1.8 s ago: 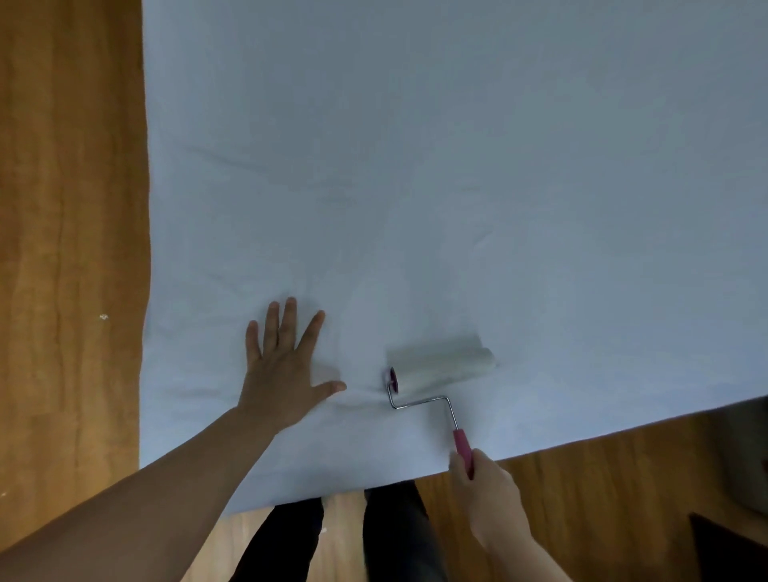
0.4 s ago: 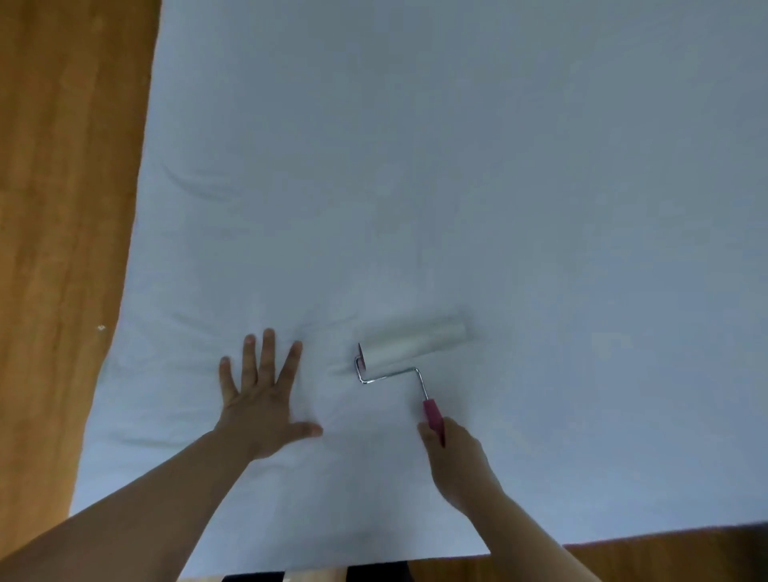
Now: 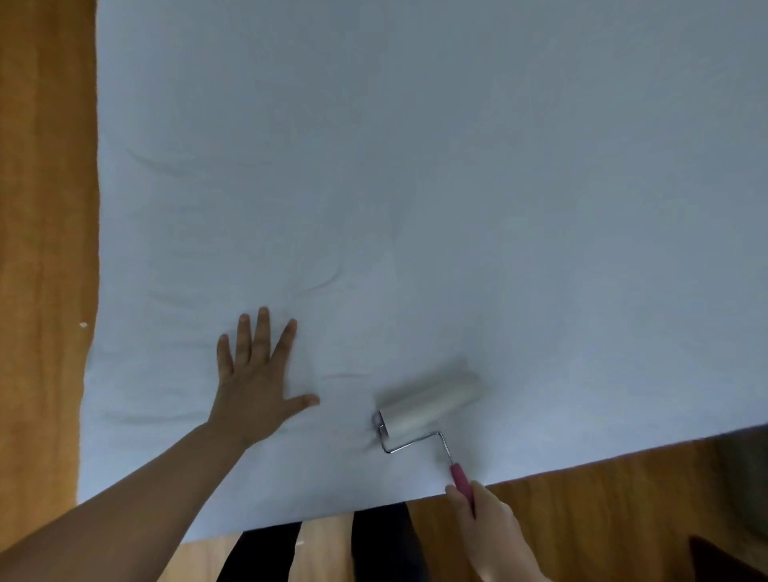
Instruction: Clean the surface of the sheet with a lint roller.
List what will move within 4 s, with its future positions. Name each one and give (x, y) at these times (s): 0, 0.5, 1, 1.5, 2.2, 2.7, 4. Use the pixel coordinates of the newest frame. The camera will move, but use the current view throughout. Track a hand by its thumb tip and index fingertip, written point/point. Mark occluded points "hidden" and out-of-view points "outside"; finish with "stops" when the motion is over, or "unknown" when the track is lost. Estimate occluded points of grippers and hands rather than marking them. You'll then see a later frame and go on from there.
lint roller with pink handle: (430, 407) (400, 311) (442, 484) (427, 293) (455, 409) (491, 349) (524, 386)
left hand: (319, 397)/(287, 324) (348, 445)/(340, 370) (367, 475)/(359, 395) (365, 444)/(354, 370) (416, 430)/(387, 358) (434, 457)/(415, 384) (460, 448)/(432, 398)
right hand: (450, 484)/(456, 507) (411, 375)/(415, 406) (451, 578)/outside (422, 354)/(419, 384) (467, 484)/(464, 517) (493, 415)/(484, 446) (537, 457)/(537, 495)

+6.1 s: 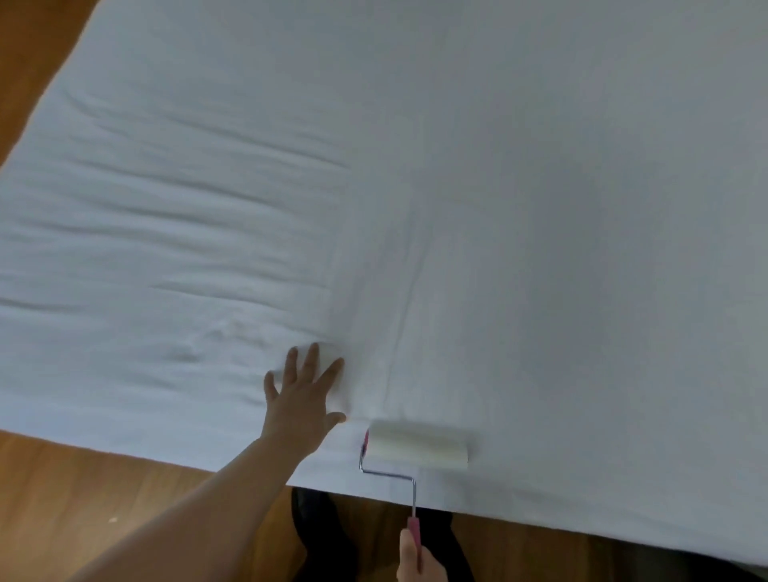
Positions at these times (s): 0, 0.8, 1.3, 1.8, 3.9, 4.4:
lint roller with pink handle: (416, 450) (440, 206) (437, 384) (459, 455) (540, 474) (558, 328)
left hand: (343, 407)/(338, 352) (339, 410)/(336, 359) (345, 413)/(336, 362) (397, 416)/(395, 374) (487, 449)/(487, 414) (502, 410)/(490, 373)
right hand: (397, 484)/(384, 528) (435, 241)/(432, 268) (437, 452)/(430, 490) (448, 494)/(444, 527) (543, 539)/(546, 579) (551, 376)/(543, 406)

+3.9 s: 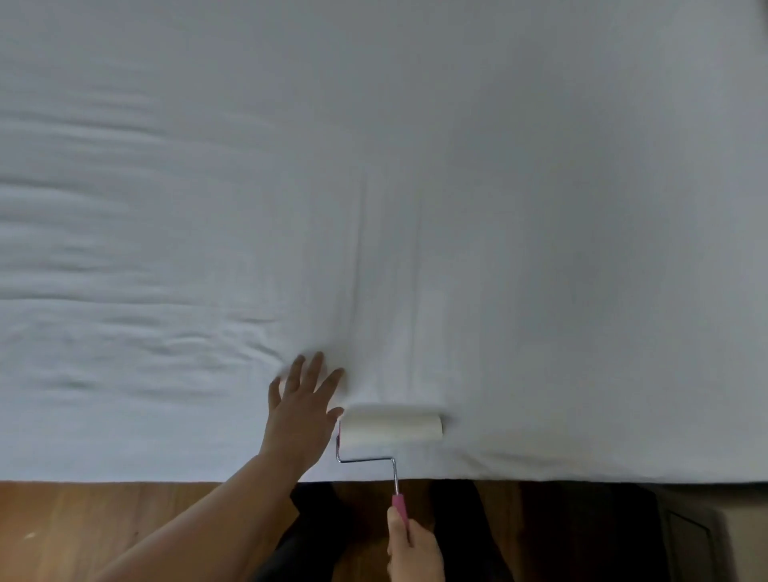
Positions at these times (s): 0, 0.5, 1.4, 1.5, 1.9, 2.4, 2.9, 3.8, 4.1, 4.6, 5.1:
lint roller with pink handle: (391, 430) (397, 277) (411, 240) (412, 276) (421, 430) (426, 339) (433, 186) (472, 417) (486, 403) (479, 220) (492, 180)
left hand: (334, 413)/(335, 377) (344, 372)/(332, 335) (355, 407)/(348, 370) (353, 419)/(348, 381) (354, 443)/(350, 402) (367, 407)/(362, 370) (382, 385)/(382, 350) (397, 444)/(391, 404) (438, 421)/(435, 382) (429, 395)/(426, 361) (431, 395)/(428, 360)
right hand: (388, 494)/(382, 533) (392, 329)/(384, 361) (406, 292)/(405, 319) (407, 327)/(406, 362) (425, 501)/(413, 542) (422, 395)/(414, 431) (425, 224)/(426, 253) (479, 495)/(471, 532) (498, 468)/(488, 508) (473, 256)/(466, 290) (485, 217)/(487, 245)

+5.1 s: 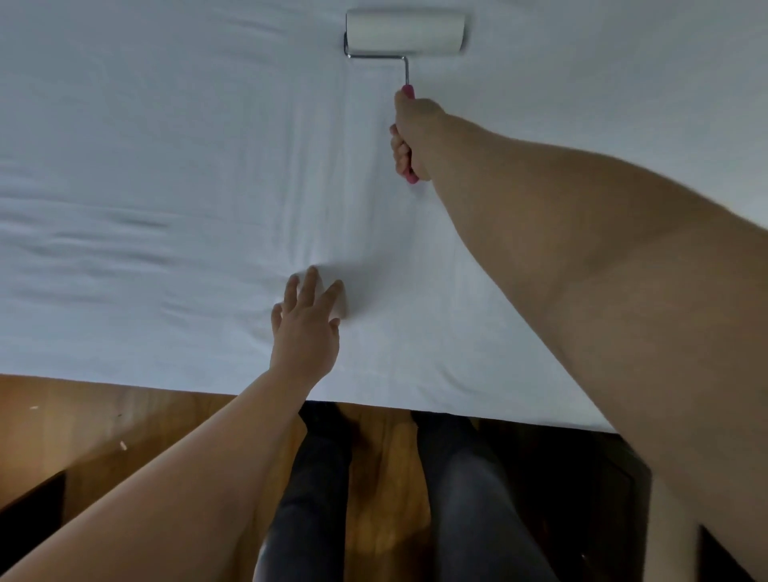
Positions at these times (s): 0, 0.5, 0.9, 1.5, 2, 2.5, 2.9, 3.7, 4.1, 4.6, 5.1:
lint roller with pink handle: (404, 34) (405, 269) (450, 373) (476, 86) (486, 160) (495, 374) (498, 229) (587, 209) (595, 387) (578, 190) (609, 41)
left hand: (333, 318)/(335, 280) (337, 362)/(341, 325) (364, 366)/(363, 326) (384, 310)/(386, 274) (380, 315)/(386, 281) (381, 341)/(386, 302) (406, 325)/(411, 287) (500, 313)/(507, 275) (529, 342)/(539, 306) (501, 321)/(506, 286) (495, 301)/(503, 267)
right hand: (406, 97)/(398, 135) (396, 331)/(387, 368) (451, 447)/(435, 480) (466, 143)/(449, 188) (490, 210)/(484, 261) (506, 446)/(491, 489) (492, 289)/(466, 315) (601, 280)/(577, 314) (623, 464)/(608, 485) (580, 244)/(552, 270) (602, 95)/(594, 143)

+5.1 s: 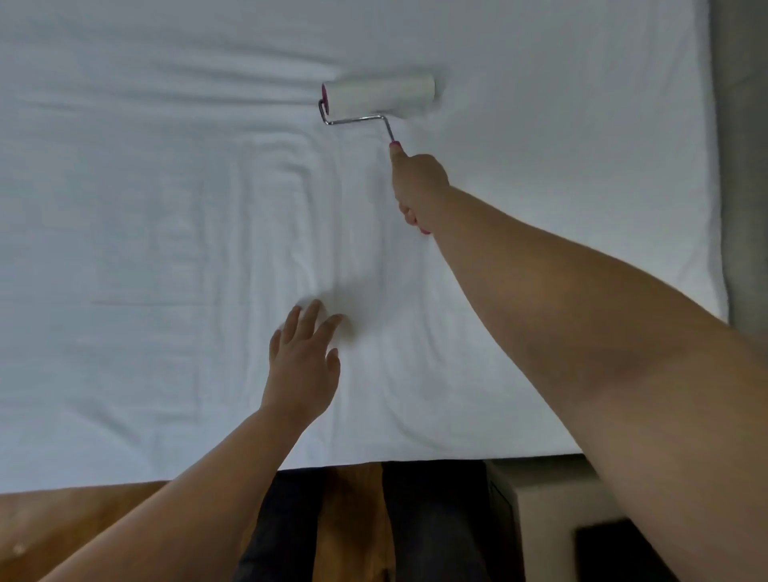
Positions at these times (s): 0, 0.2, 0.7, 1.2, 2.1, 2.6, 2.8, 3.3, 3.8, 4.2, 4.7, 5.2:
lint roller with pink handle: (379, 96) (426, 198) (519, 423) (500, 256) (538, 279) (583, 380) (577, 304) (558, 102) (619, 223) (682, 406) (654, 266) (643, 85)
left hand: (331, 348)/(337, 312) (359, 347)/(367, 311) (431, 374)/(447, 339) (414, 353)/(425, 320) (433, 332)/(445, 302) (472, 347)/(489, 320) (474, 321)/(488, 289) (467, 300)/(469, 259) (520, 307)/(523, 273) (570, 354)/(576, 321) (539, 309)/(542, 278) (525, 301)/(535, 268)
right hand: (394, 142)/(397, 185) (452, 253)/(459, 300) (540, 501)/(526, 495) (511, 310)/(499, 347) (559, 342)/(563, 391) (604, 444)/(588, 483) (592, 359)/(580, 397) (563, 144)/(557, 178) (648, 275)/(644, 323) (737, 469)/(732, 499) (681, 314)/(672, 353) (650, 126)/(645, 169)

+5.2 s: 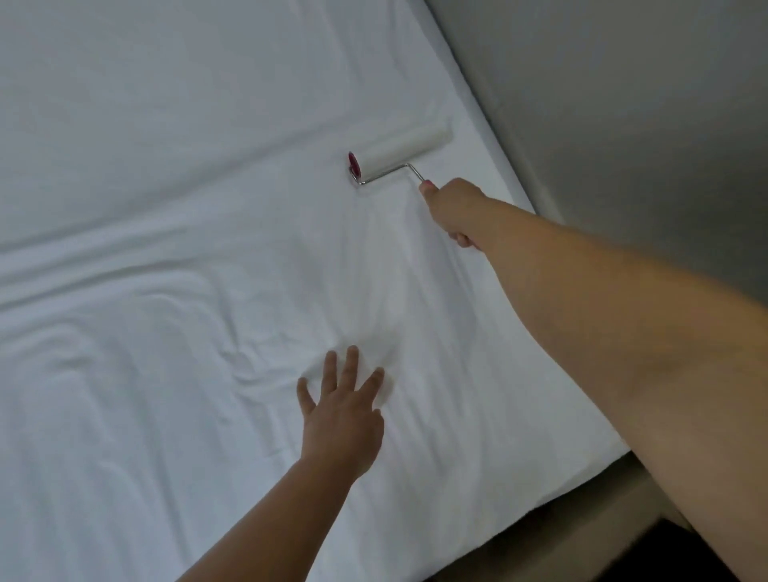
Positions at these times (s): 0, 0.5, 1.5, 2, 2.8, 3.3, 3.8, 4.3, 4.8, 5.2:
lint roller with pink handle: (400, 150) (502, 267) (501, 207) (440, 96) (267, 329) outside hidden hidden hidden hidden
left hand: (378, 404)/(380, 360) (434, 409)/(433, 368) (413, 430)/(412, 359) (408, 447)/(407, 365) outside/(108, 527) unknown
right hand: (426, 183)/(444, 221) (542, 314)/(556, 364) (532, 244)/(547, 284) (486, 152)/(476, 119) (328, 405)/(377, 463) outside unknown

